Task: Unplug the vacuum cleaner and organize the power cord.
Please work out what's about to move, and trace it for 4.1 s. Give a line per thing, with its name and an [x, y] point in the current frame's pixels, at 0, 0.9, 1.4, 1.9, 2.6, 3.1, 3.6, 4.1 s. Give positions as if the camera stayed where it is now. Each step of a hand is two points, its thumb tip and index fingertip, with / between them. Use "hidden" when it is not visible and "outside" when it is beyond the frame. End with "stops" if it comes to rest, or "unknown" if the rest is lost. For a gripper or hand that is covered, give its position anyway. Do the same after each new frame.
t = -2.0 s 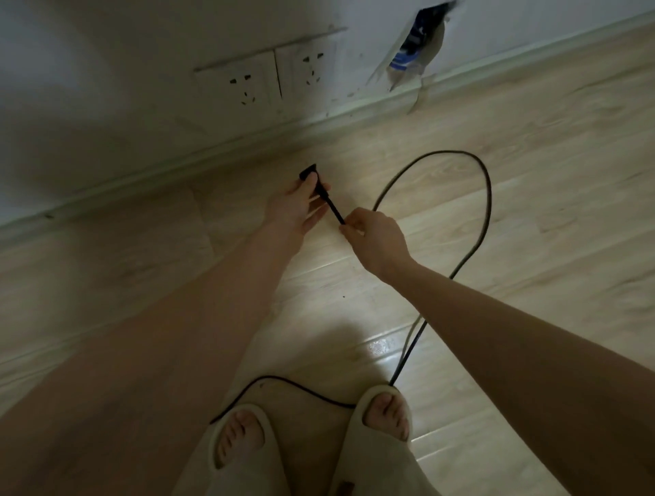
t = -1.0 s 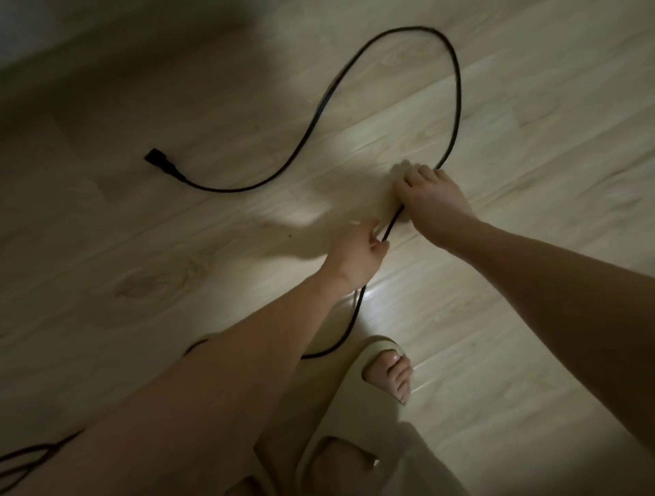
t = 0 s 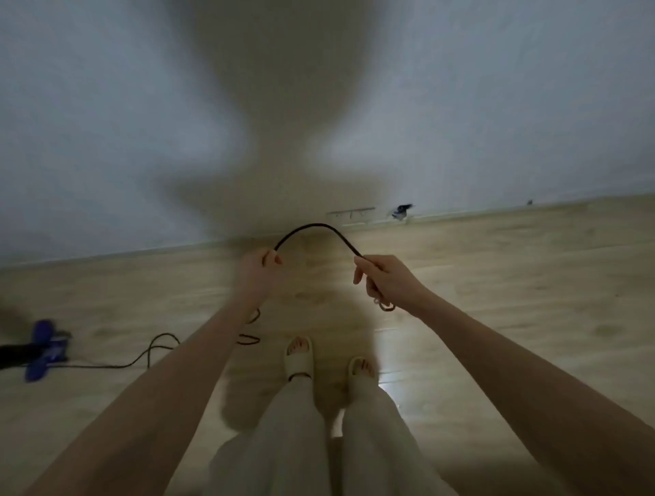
black power cord: [317, 225] outside outside outside outside outside outside outside
left hand: [270, 257]/[279, 265] outside outside outside outside outside outside outside
right hand: [356, 257]/[358, 284] [17, 360]/[17, 407] outside outside outside outside outside outside

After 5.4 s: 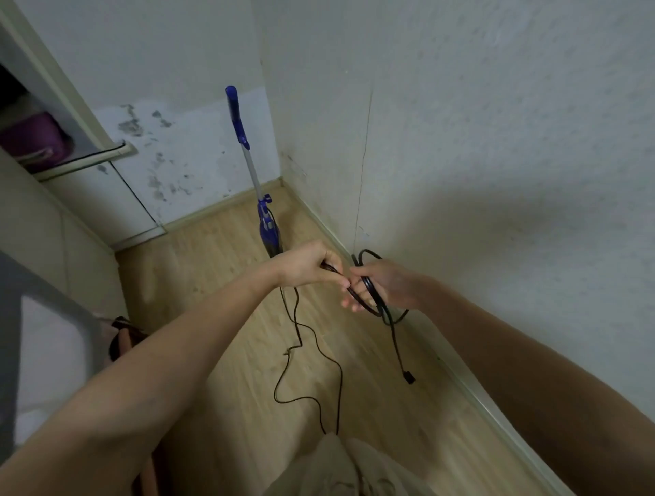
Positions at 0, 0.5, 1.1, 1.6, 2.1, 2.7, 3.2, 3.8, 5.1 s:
black power cord: [370, 297] [373, 278] [380, 287] [397, 277] [378, 254] [378, 286] [369, 287] [374, 286] [381, 247]
left hand: [350, 285]/[340, 286] [330, 283]/[325, 294] [349, 269]/[336, 282] [324, 281]/[330, 303] [353, 275]/[354, 303] [348, 290]/[338, 298] [342, 263]/[324, 273] [321, 262]/[308, 271] [295, 261]/[300, 277]
right hand: [351, 272]/[344, 292] [375, 256]/[391, 271] [361, 266]/[364, 287] [398, 239]/[402, 258] [369, 235]/[369, 245] [371, 252]/[372, 264] [361, 257]/[363, 267] [379, 250]/[374, 260] [391, 213]/[394, 230]

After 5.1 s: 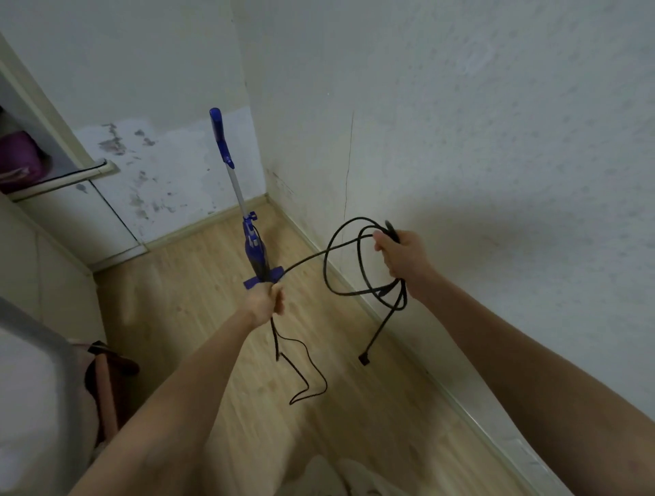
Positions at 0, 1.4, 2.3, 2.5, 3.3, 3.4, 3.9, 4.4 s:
black power cord: [364, 266] [348, 301] [349, 309] [374, 320] [382, 278] [382, 268] [375, 250] [372, 274]
left hand: [280, 281]/[286, 297] [333, 300]/[322, 315] [322, 298]/[317, 308] [310, 283]/[305, 298] [302, 254]/[304, 274] [329, 251]/[330, 273] [274, 296]/[278, 305] [310, 314]/[298, 318]
right hand: [373, 233]/[376, 250] [341, 266]/[340, 280] [345, 267]/[350, 284] [361, 277]/[371, 288] [391, 243]/[405, 259] [388, 235]/[395, 256] [414, 206]/[414, 231] [373, 224]/[376, 241]

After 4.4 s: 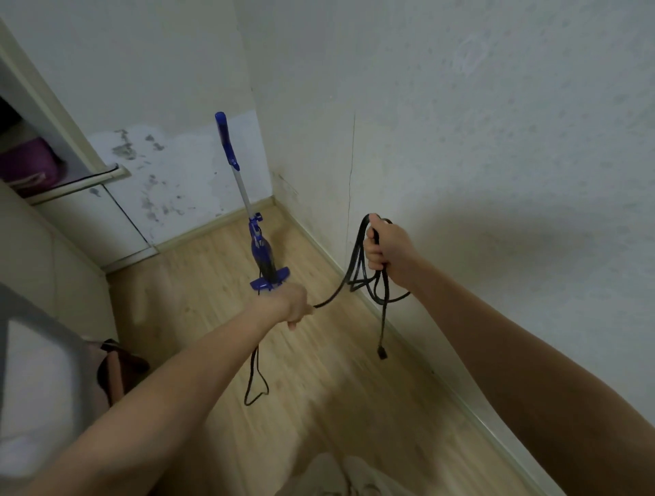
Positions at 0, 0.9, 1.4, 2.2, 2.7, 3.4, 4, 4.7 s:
black power cord: [370, 268] [351, 308] [370, 298] [356, 266] [378, 297] [293, 285] [282, 228] [279, 192]
left hand: [311, 308]/[299, 313] [325, 274]/[323, 285] [288, 264]/[282, 273] [338, 280]/[341, 298] [259, 303]/[258, 296] [267, 311]/[257, 310] [258, 213]/[255, 215] [265, 173]/[257, 180]
right hand: [370, 219]/[373, 236] [335, 265]/[345, 287] [357, 254]/[375, 275] [335, 249]/[342, 258] [353, 244]/[357, 267] [294, 247]/[286, 258] [270, 205]/[270, 216] [267, 175]/[266, 180]

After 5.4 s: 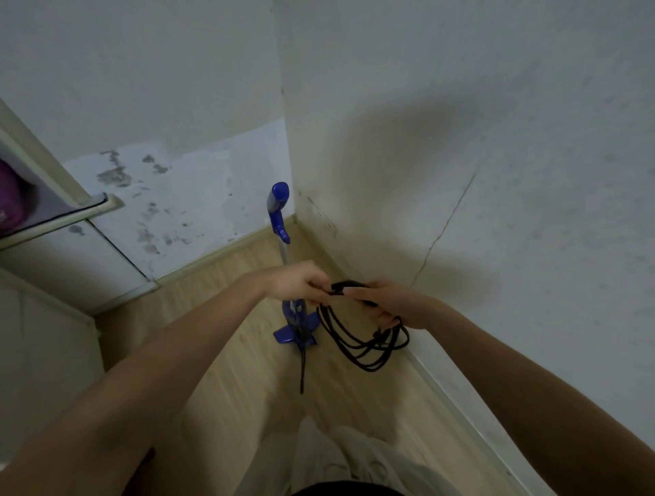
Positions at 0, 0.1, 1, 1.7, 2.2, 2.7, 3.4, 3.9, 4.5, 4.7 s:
black power cord: [362, 327] [368, 311] [361, 263] [367, 288] [349, 292] [345, 289] [316, 300] [267, 317] [279, 299] [288, 288]
left hand: [330, 298]/[326, 304] [308, 300]/[305, 306] [343, 292]/[343, 314] [349, 303]/[350, 318] [333, 287]/[322, 283] [316, 268]/[319, 265] [305, 291]/[304, 295] [279, 296]/[272, 301] [286, 269]/[282, 285] [289, 259]/[297, 268]
right hand: [344, 289]/[364, 303] [356, 278]/[380, 290] [345, 239]/[351, 246] [341, 263]/[349, 280] [331, 261]/[339, 281] [325, 264]/[331, 275] [304, 286]/[317, 290] [280, 229]/[274, 243] [281, 255]/[278, 252] [291, 269]/[292, 269]

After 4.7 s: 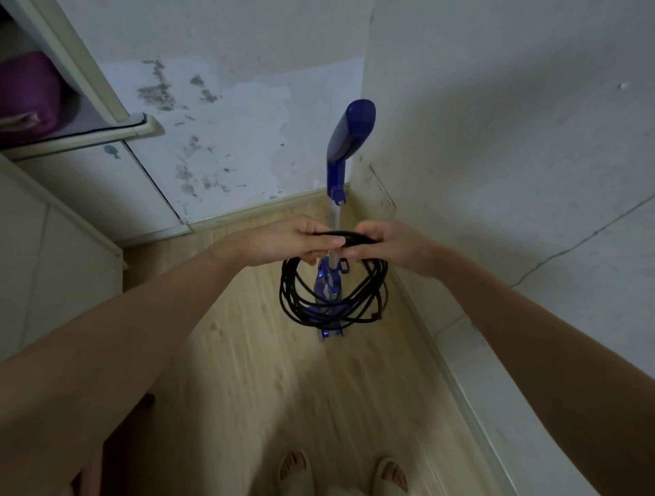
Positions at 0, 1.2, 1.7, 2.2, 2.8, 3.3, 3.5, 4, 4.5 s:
black power cord: [334, 282] [332, 225] [341, 226] [319, 206] [289, 135] [193, 94] [155, 80] [117, 55] [123, 45]
blue stick vacuum cleaner: [334, 251] [334, 251] [334, 251] [319, 224] [286, 166] [190, 129] [154, 115] [117, 87] [122, 78]
left hand: [345, 240]/[352, 255] [337, 193]/[339, 184] [350, 188]/[342, 184] [305, 164]/[307, 141] [265, 105]/[268, 93] [156, 62]/[158, 63] [127, 50]/[130, 46] [96, 30]/[96, 31] [101, 15]/[101, 19]
right hand: [344, 254]/[346, 254] [360, 202]/[356, 188] [352, 204]/[368, 177] [344, 125]/[349, 123] [281, 41]/[280, 46] outside outside outside outside

